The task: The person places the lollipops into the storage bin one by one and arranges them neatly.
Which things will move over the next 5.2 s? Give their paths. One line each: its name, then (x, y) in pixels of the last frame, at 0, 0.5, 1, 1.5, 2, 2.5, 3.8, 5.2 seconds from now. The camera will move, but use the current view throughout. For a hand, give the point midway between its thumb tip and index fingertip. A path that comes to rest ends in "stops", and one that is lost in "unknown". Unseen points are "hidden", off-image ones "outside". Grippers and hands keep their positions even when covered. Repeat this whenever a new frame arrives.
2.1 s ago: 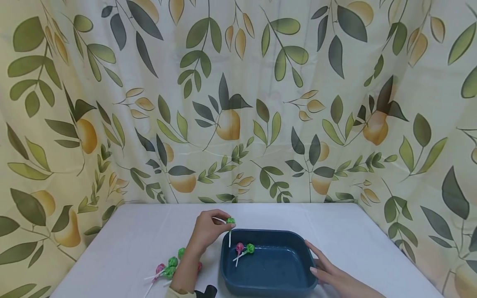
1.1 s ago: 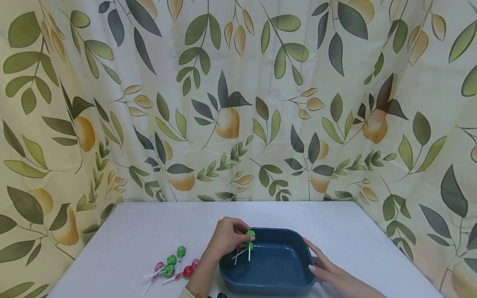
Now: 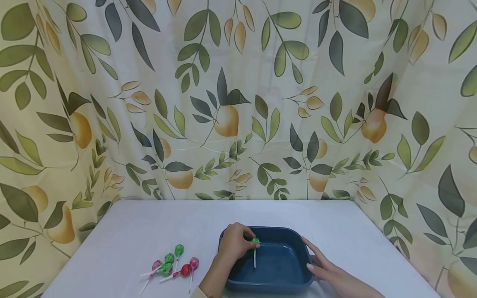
left hand: (265, 242) (265, 243) (265, 242) (264, 245) (264, 245) (264, 244) (246, 232) (185, 249)

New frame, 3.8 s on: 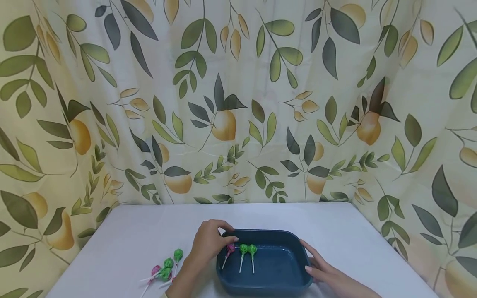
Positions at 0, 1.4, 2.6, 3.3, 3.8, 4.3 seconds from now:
left hand: (244, 235) (184, 253) (171, 261) (165, 268) stops

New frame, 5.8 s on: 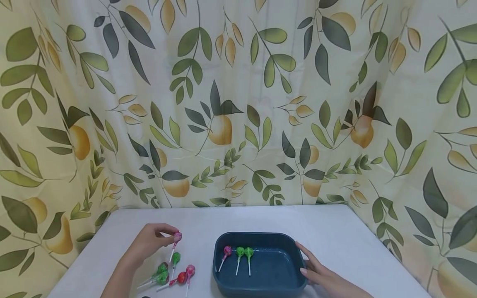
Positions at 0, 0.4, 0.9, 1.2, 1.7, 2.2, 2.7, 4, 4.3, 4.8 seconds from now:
pink lollipop: (177, 239) (199, 237) (220, 237) (228, 238) (239, 237) (251, 242) (259, 246) (258, 255) stops
left hand: (189, 236) (210, 234) (231, 233) (239, 234) (250, 234) (261, 238) (269, 243) (268, 251) (268, 249) (268, 245)

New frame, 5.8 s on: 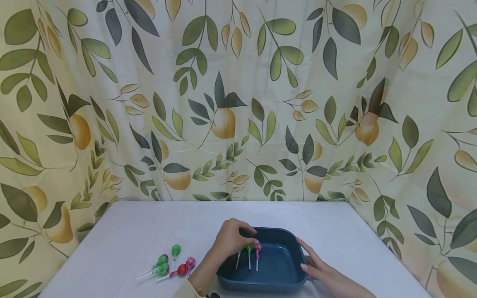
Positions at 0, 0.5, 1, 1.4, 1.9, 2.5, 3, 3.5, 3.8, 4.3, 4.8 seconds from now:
left hand: (265, 238) (247, 236) (228, 233) (211, 238) (195, 242) (187, 246) (186, 249) (187, 249) (188, 250) (188, 248) (192, 242)

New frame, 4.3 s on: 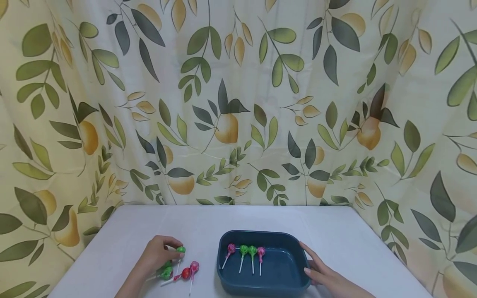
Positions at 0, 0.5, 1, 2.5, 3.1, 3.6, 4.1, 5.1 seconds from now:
green lollipop: (180, 252) (184, 246) (193, 241) (230, 233) (248, 238) (259, 240) (268, 245) (272, 248)
left hand: (192, 251) (195, 245) (204, 238) (242, 231) (258, 235) (270, 239) (279, 243) (282, 246)

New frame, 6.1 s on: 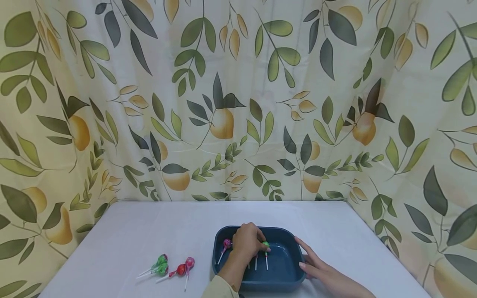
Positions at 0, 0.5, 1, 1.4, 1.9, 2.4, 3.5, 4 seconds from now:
left hand: (275, 244) (274, 243) (274, 243) (275, 243) (279, 242) (277, 242) (252, 243) (235, 240)

